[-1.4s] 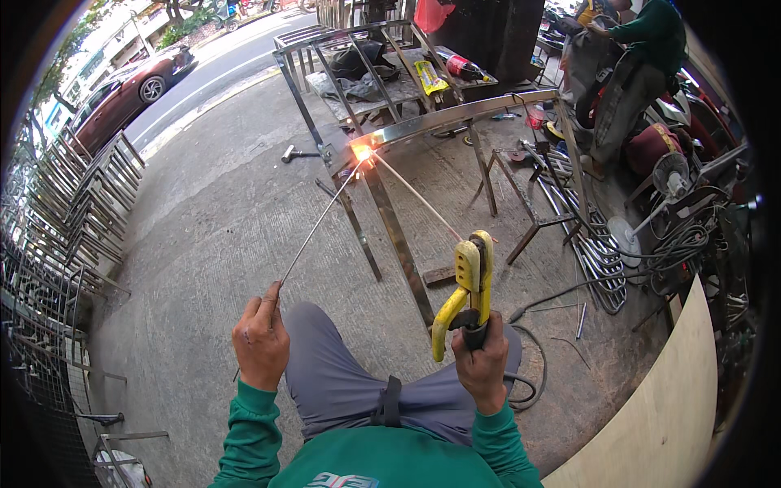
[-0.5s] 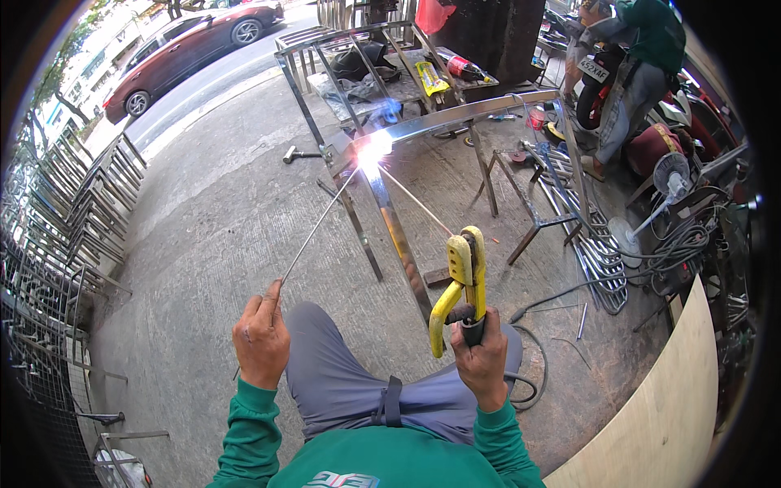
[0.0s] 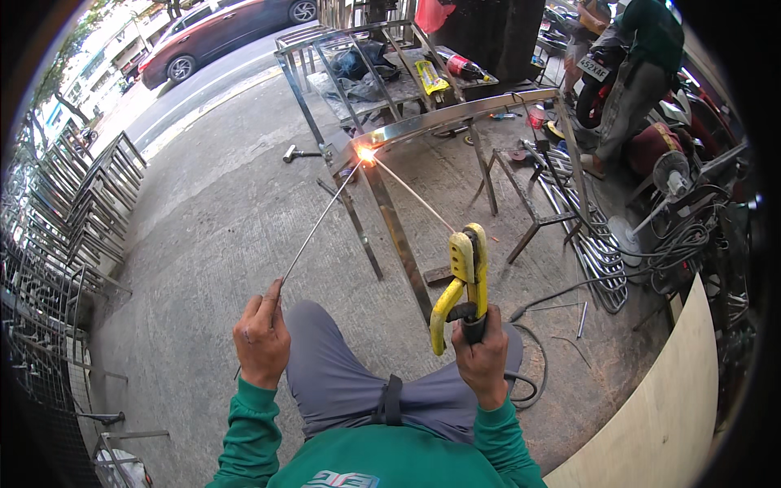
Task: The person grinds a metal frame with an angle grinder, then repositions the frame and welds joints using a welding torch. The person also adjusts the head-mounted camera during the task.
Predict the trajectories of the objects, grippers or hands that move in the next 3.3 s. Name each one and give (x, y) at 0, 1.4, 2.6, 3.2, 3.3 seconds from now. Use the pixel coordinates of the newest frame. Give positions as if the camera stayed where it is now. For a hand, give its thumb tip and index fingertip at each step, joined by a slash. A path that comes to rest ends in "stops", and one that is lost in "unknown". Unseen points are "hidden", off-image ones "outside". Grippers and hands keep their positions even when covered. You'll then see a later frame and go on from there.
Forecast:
thin metal filler rod: (306, 239) (261, 248) (281, 241) (290, 236) (290, 236)
left hand: (275, 301)/(277, 277) (244, 312)/(244, 300) (253, 298)/(253, 279) (259, 288)/(261, 268) (259, 289)/(262, 269)

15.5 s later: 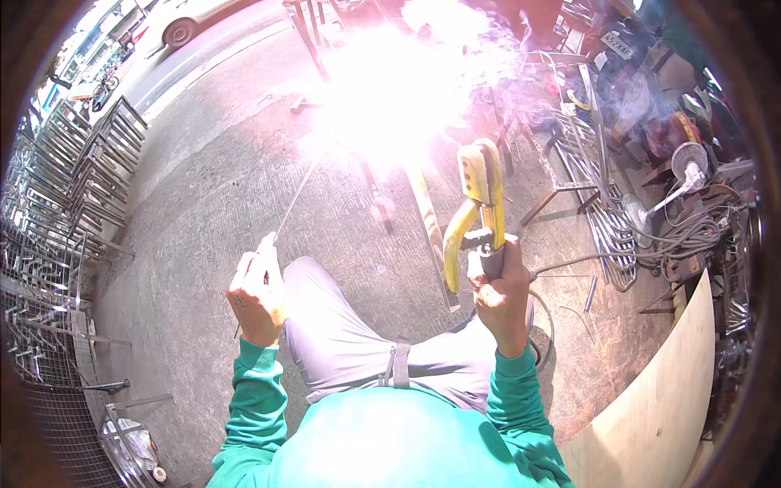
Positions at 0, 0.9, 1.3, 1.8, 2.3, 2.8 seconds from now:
yellow electrode holder: (482, 209) (492, 196) (600, 218) (571, 311) (527, 339) (533, 339)
thin metal filler rod: (298, 190) (297, 192) (423, 185) (512, 317) (495, 314) (468, 333)
left hand: (267, 253)/(269, 234) (267, 255)/(269, 236) (356, 280)/(368, 264) (478, 338)/(484, 332) (470, 336)/(476, 325) (463, 348)/(458, 333)
right hand: (475, 258)/(488, 243) (483, 247)/(497, 231) (580, 253)/(597, 251) (555, 334)/(566, 333) (511, 363)/(524, 357) (481, 378)/(490, 379)

